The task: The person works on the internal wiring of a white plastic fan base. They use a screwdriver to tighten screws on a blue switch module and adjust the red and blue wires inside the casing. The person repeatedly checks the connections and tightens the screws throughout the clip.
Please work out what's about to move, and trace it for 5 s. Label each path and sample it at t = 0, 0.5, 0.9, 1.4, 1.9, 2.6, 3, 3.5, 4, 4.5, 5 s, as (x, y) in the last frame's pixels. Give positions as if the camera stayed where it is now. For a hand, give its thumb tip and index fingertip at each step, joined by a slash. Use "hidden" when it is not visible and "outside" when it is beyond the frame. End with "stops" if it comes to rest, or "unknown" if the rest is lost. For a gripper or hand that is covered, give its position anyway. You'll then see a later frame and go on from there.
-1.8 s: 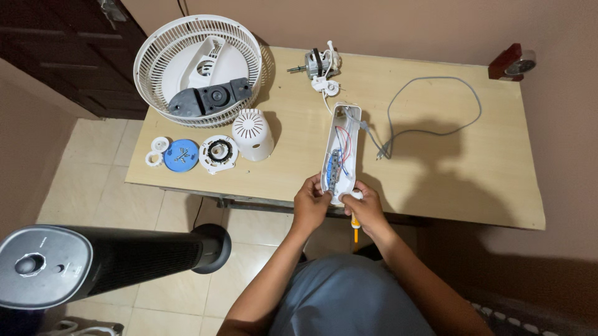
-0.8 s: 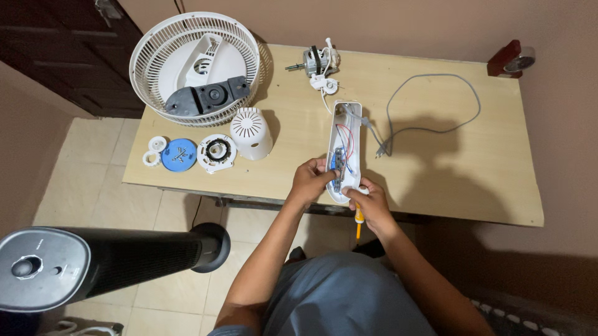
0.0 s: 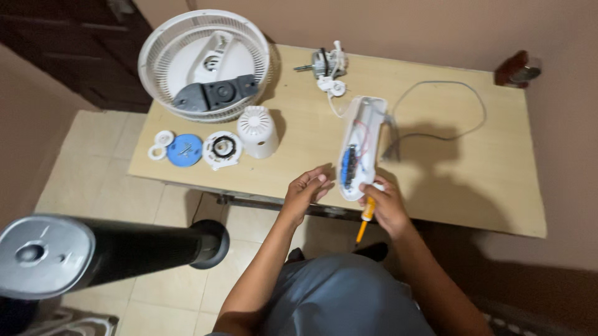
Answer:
white plastic fan base casing with blue switch and cord: (361, 148) (370, 146) (371, 148) (369, 148) (373, 132) (381, 128) (371, 130) (365, 127) stops
orange screwdriver with white cap: (367, 214) (376, 210) (377, 213) (376, 211) (387, 197) (396, 198) (382, 200) (371, 199) stops
left hand: (322, 179)/(324, 170) (253, 184)/(245, 178) (261, 172)/(256, 166) (257, 168)/(257, 171) (286, 176)/(282, 173) (346, 183)/(345, 172) (360, 175)/(362, 169) (352, 174)/(352, 170) stops
right hand: (362, 186)/(362, 179) (372, 185)/(369, 179) (372, 187)/(371, 180) (372, 186)/(370, 179) (380, 171)/(375, 167) (385, 170)/(380, 167) (369, 175)/(368, 172) (360, 172)/(359, 168) stops

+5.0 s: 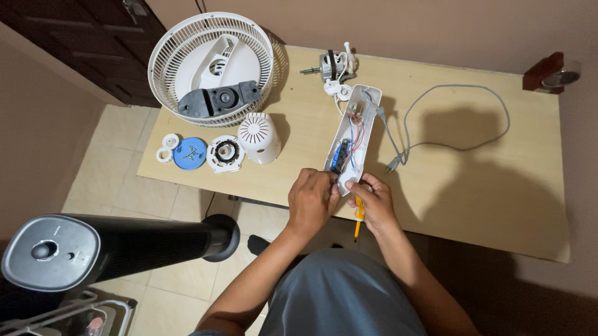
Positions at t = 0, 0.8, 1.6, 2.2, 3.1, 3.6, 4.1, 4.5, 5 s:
white plastic fan base casing with blue switch and cord: (353, 140) (353, 140) (354, 141) (359, 140) (358, 142) (345, 144) (350, 146) (341, 137) (342, 136)
orange screwdriver with white cap: (360, 211) (360, 211) (362, 211) (363, 212) (366, 213) (349, 216) (369, 218) (370, 202) (359, 208)
left hand: (335, 186)/(333, 179) (335, 187)/(334, 181) (336, 190)/(335, 182) (339, 186)/(338, 174) (337, 185)/(338, 176) (322, 182)/(326, 176) (317, 183)/(320, 173) (315, 182)/(319, 173) (316, 178)/(319, 170)
right hand: (349, 184)/(349, 179) (350, 184)/(350, 179) (352, 184)/(351, 179) (354, 183)/(353, 180) (354, 184)/(353, 183) (339, 185)/(340, 183) (365, 187)/(370, 177) (380, 192)/(382, 179) (352, 192)/(367, 173)

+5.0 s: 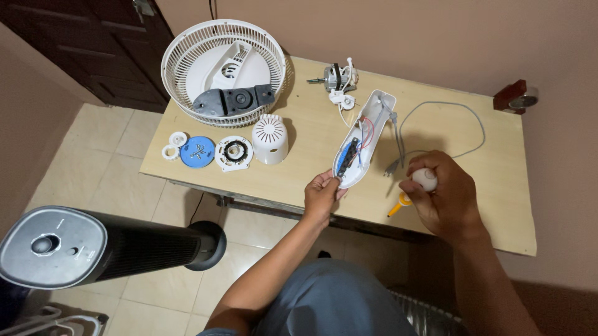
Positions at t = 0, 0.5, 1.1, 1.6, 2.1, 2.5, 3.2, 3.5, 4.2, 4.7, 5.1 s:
white plastic fan base casing with blue switch and cord: (363, 140) (363, 137) (365, 137) (364, 136) (365, 136) (365, 135) (366, 136) (366, 136) (368, 134) (375, 120) (374, 119)
orange screwdriver with white cap: (408, 196) (398, 184) (366, 162) (361, 160) (362, 159) (362, 158) (364, 156) (363, 157) (352, 168) stops
right hand: (401, 182)/(417, 165) (399, 184)/(422, 157) (365, 167)/(380, 142) (360, 164)/(372, 140) (361, 162)/(375, 136) (362, 161)/(375, 135) (364, 158)/(377, 133) (363, 158)/(375, 135) (355, 178)/(351, 162) (355, 173)/(352, 152) (359, 163)/(368, 147)

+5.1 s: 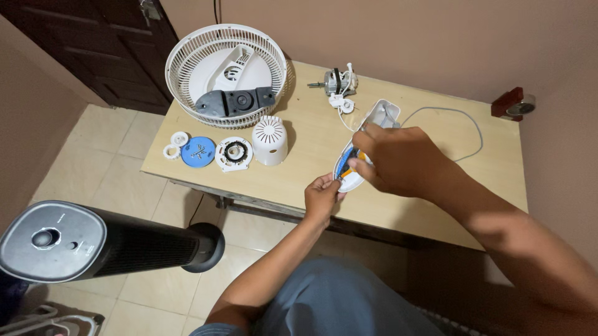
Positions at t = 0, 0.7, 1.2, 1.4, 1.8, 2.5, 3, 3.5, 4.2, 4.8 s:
white plastic fan base casing with blue switch and cord: (374, 123) (368, 134) (365, 139) (364, 139) (369, 126) (378, 120) (381, 119) (373, 129) (376, 121) (379, 118)
orange screwdriver with white cap: (350, 169) (350, 171) (355, 168) (357, 165) (357, 163) (355, 163) (355, 168) (363, 161) (351, 165) (353, 167)
right hand: (359, 165)/(367, 149) (360, 171)/(379, 153) (360, 165)/(388, 154) (363, 164)/(384, 147) (364, 168)/(370, 148) (359, 166)/(372, 146) (361, 172)/(356, 147) (360, 171)/(383, 147) (357, 167)/(372, 150) (370, 168)/(358, 150)

